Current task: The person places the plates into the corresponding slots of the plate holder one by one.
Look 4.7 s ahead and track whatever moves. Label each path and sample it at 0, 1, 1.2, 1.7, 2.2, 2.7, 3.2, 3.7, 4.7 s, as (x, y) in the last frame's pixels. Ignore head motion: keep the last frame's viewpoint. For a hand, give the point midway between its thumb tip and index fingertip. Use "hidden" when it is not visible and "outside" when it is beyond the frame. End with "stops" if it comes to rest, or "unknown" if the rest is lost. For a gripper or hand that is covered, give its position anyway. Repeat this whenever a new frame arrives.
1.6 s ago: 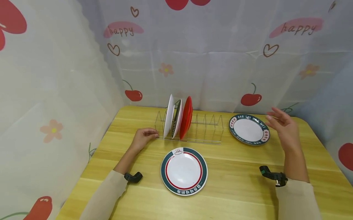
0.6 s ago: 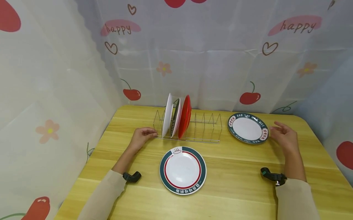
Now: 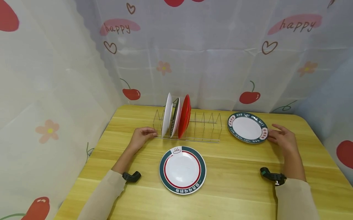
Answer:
white plate with lettered green rim: (248, 128) (248, 129) (248, 128) (250, 124) (255, 118) (257, 113) (250, 110) (238, 112) (210, 114)
right hand: (272, 127) (264, 129) (265, 126) (269, 119) (274, 112) (278, 108) (271, 105) (258, 106) (223, 105)

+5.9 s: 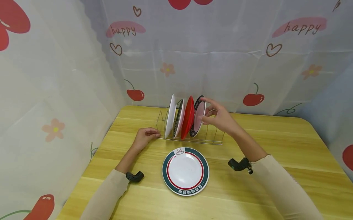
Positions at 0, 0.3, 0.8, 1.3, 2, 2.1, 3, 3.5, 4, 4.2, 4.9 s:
green-rimmed plate with red ring: (186, 171) (186, 171) (186, 171) (186, 171) (186, 171) (186, 171) (186, 171) (187, 171) (193, 168) (194, 168) (203, 168)
right hand: (202, 109) (200, 111) (198, 113) (202, 117) (207, 147) (205, 151) (203, 160) (203, 159) (206, 159) (207, 159) (214, 152)

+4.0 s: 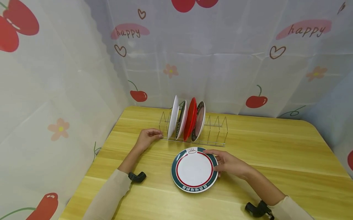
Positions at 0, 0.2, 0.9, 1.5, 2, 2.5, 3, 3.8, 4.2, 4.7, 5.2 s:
green-rimmed plate with red ring: (195, 170) (196, 170) (205, 169) (221, 158) (235, 137) (231, 120) (223, 116) (213, 119) (209, 121) stops
right hand: (208, 160) (209, 160) (216, 154) (235, 141) (253, 124) (247, 110) (235, 107) (218, 112) (213, 115) stops

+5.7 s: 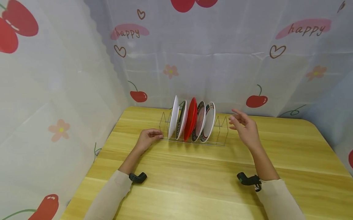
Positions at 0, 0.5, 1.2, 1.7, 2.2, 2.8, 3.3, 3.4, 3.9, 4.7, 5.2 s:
white plate with lettered green rim: (200, 121) (200, 121) (203, 121) (205, 122) (205, 122) (207, 122) (213, 120) (214, 120) (216, 113) stops
green-rimmed plate with red ring: (208, 122) (208, 122) (212, 121) (214, 121) (214, 121) (215, 119) (220, 118) (220, 117) (220, 111) stops
wire plate rack with plates: (194, 130) (194, 130) (194, 130) (197, 131) (197, 131) (198, 132) (199, 133) (200, 134) (202, 136) stops
left hand: (164, 135) (163, 131) (164, 136) (166, 138) (163, 125) (164, 128) (167, 134) (168, 137) (175, 147) (175, 112) (181, 115)
right hand: (232, 114) (228, 126) (230, 126) (234, 120) (220, 127) (220, 128) (224, 125) (225, 124) (229, 123) (239, 126) (223, 133)

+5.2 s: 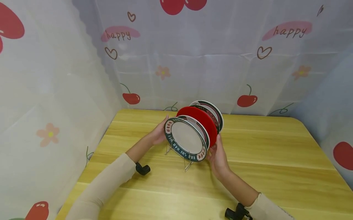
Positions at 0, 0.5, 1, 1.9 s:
white plate with lettered green rim: (208, 112) (205, 111) (202, 109) hidden
green-rimmed plate with red ring: (212, 109) (208, 107) (203, 105) hidden
left hand: (174, 116) (174, 121) (172, 123) unknown

